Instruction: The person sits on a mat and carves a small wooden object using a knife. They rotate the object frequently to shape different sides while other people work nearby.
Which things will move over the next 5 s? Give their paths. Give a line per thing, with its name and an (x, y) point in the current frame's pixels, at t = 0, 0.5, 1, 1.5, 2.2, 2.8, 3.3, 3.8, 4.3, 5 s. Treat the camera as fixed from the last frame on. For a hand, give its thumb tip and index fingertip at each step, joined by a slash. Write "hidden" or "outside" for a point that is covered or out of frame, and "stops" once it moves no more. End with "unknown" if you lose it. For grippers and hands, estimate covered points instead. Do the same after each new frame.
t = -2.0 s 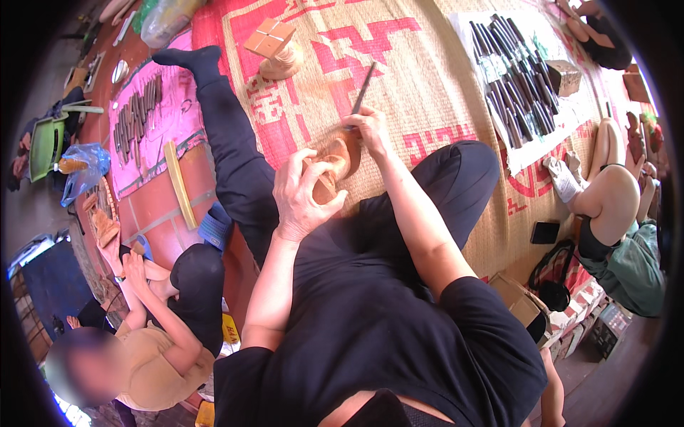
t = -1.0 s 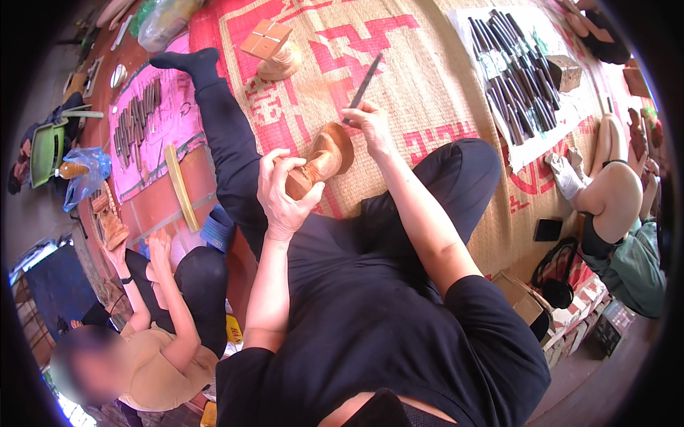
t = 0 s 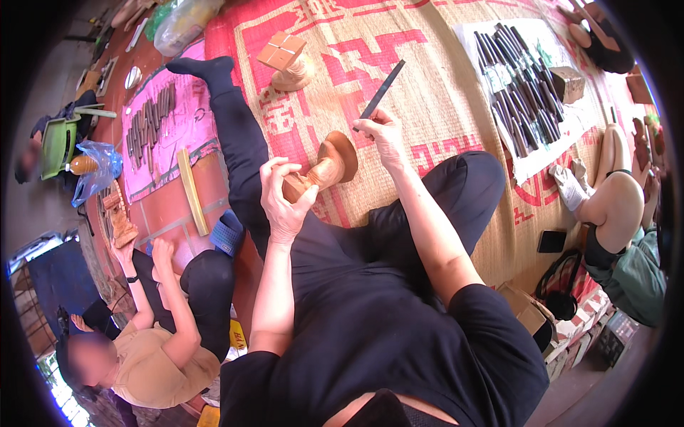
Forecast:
flat metal carving knife: (379, 95) (388, 117) (369, 114) (369, 119) (386, 109) (375, 112) (387, 107) (381, 107) (376, 109) (395, 109)
left hand: (314, 188)/(297, 168) (315, 188)/(297, 169) (327, 188)/(308, 170) (331, 192)/(314, 173) (327, 188)/(305, 171) (331, 186)/(309, 168) (332, 187)/(309, 170) (335, 189)/(314, 170) (338, 188)/(317, 169) (346, 195)/(325, 177)
right hand: (356, 122)/(361, 121) (357, 124)/(362, 124) (349, 131)/(350, 128) (348, 135)/(349, 135) (365, 119)/(365, 119) (354, 130)/(354, 127) (366, 117)/(368, 118) (362, 118)/(362, 119) (358, 121)/(358, 122) (376, 118)/(377, 121)

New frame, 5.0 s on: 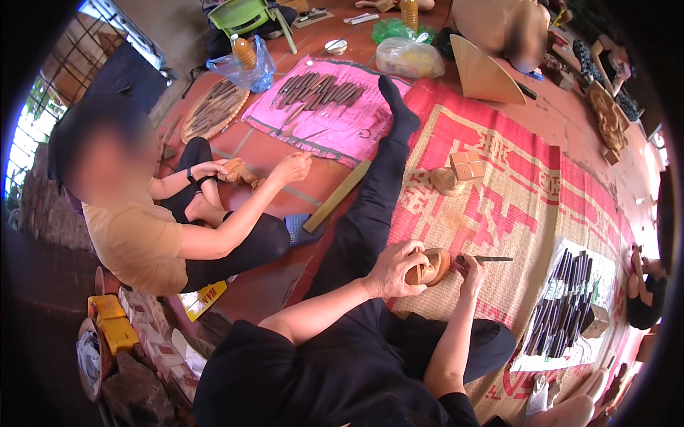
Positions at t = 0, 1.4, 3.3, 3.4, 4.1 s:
flat metal carving knife: (483, 258) (470, 254) (471, 249) (471, 248) (477, 248)
left hand: (422, 286)/(425, 265) (422, 271)/(422, 249) (418, 267)/(419, 246) (418, 268)/(420, 246) (415, 276)/(421, 255)
right hand: (467, 254)/(466, 256) (452, 252)/(449, 251) (451, 246)/(449, 244) (450, 246)/(448, 245) (455, 246)/(453, 244)

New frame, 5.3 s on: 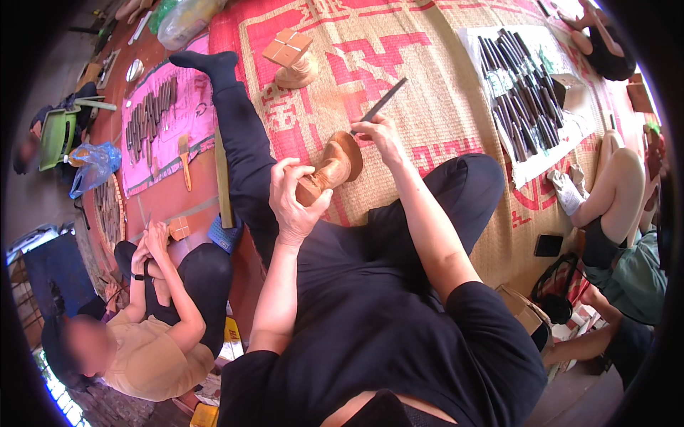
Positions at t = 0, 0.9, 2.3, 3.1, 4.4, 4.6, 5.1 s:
carved wooden figurine: (331, 171) (323, 166) (327, 166) (328, 166) (347, 172) (343, 170) (332, 168)
left hand: (329, 190)/(310, 172) (313, 184)/(295, 167) (322, 182)/(302, 166) (321, 181)/(302, 164) (357, 201)/(345, 179) (352, 197)/(338, 175) (330, 186)/(312, 167)
right hand: (356, 126)/(354, 123) (352, 130)/(350, 128) (352, 133)/(352, 131) (353, 135)/(352, 132) (367, 133)/(369, 137) (373, 137)/(377, 133) (351, 142)/(355, 143)

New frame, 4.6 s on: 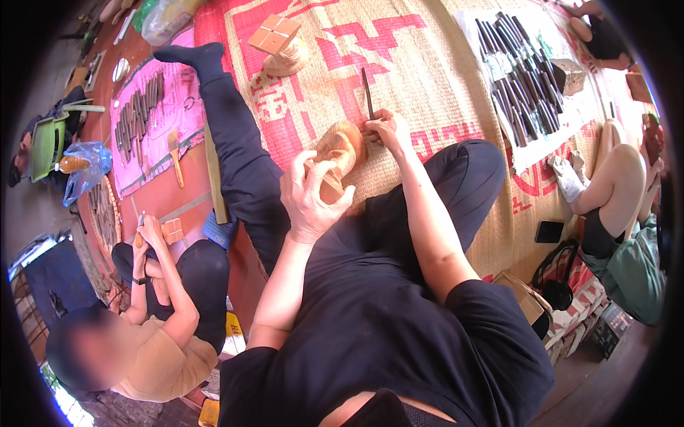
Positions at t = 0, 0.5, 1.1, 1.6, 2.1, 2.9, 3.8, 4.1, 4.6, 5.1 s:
carved wooden figurine: (337, 159) (325, 157) (321, 156) (319, 154) (331, 141) (315, 145) (327, 144) (324, 144) stops
flat metal carving knife: (369, 102) (373, 97) (373, 97) (373, 97) (373, 97) (373, 97) (373, 99) (377, 100) (393, 100) (389, 101)
left hand: (347, 187)/(331, 165) (324, 177)/(304, 157) (314, 174)/(294, 156) (310, 173)/(289, 155) (333, 167)/(330, 143) (315, 159)/(271, 129) (334, 175)/(328, 123) (324, 170)/(294, 116) (325, 156)/(292, 120) (324, 159)/(297, 123)
right hand: (367, 122)/(372, 118) (344, 129)/(349, 130) (342, 131)/(346, 130) (349, 145)/(344, 132) (344, 133)/(347, 133) (369, 115)/(382, 109) (384, 107)/(384, 106) (380, 114)/(381, 111) (371, 107)/(373, 106) (365, 110)/(368, 108)

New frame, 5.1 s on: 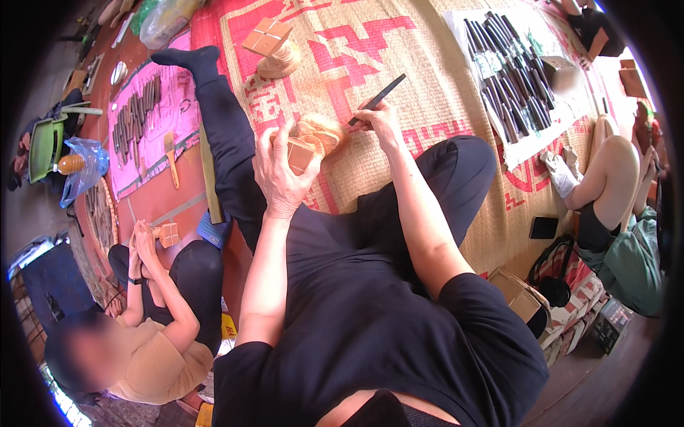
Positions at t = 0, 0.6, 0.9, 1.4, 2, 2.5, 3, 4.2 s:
carved wooden figurine: (310, 141) (311, 142) (311, 142) (312, 142) (326, 134) (324, 135) (325, 134) (328, 139)
flat metal carving knife: (377, 99) (376, 103) (373, 103) (369, 100) (364, 97) (364, 93) stops
left hand: (315, 157)/(288, 122) (312, 155)/(289, 125) (311, 157)/(288, 127) (316, 154)/(295, 123) (327, 139)/(327, 111) (325, 142)/(319, 109) (325, 142)/(318, 109) (313, 118)/(306, 119)
right hand: (356, 110)/(358, 108) (360, 106)/(357, 106) (359, 105)/(354, 106) (357, 102)/(353, 105) (346, 101)/(344, 102) (346, 98)/(344, 98) (344, 97)/(343, 98) (333, 110)/(330, 107)

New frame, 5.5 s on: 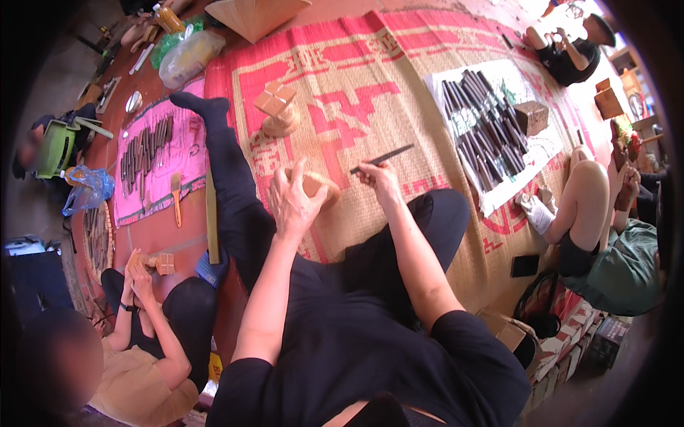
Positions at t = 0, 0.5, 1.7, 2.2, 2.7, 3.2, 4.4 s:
flat metal carving knife: (382, 159) (361, 164) (344, 165) (338, 169) (349, 167) (344, 165) (343, 163)
left hand: (321, 189)/(302, 160) (311, 208)/(293, 184) (314, 209)/(296, 186) (315, 215)/(299, 188) (320, 219)/(305, 193) stops
right hand: (361, 165)/(363, 162) (342, 175)/(344, 175) (328, 181)/(328, 175) (324, 181)/(326, 181) stops

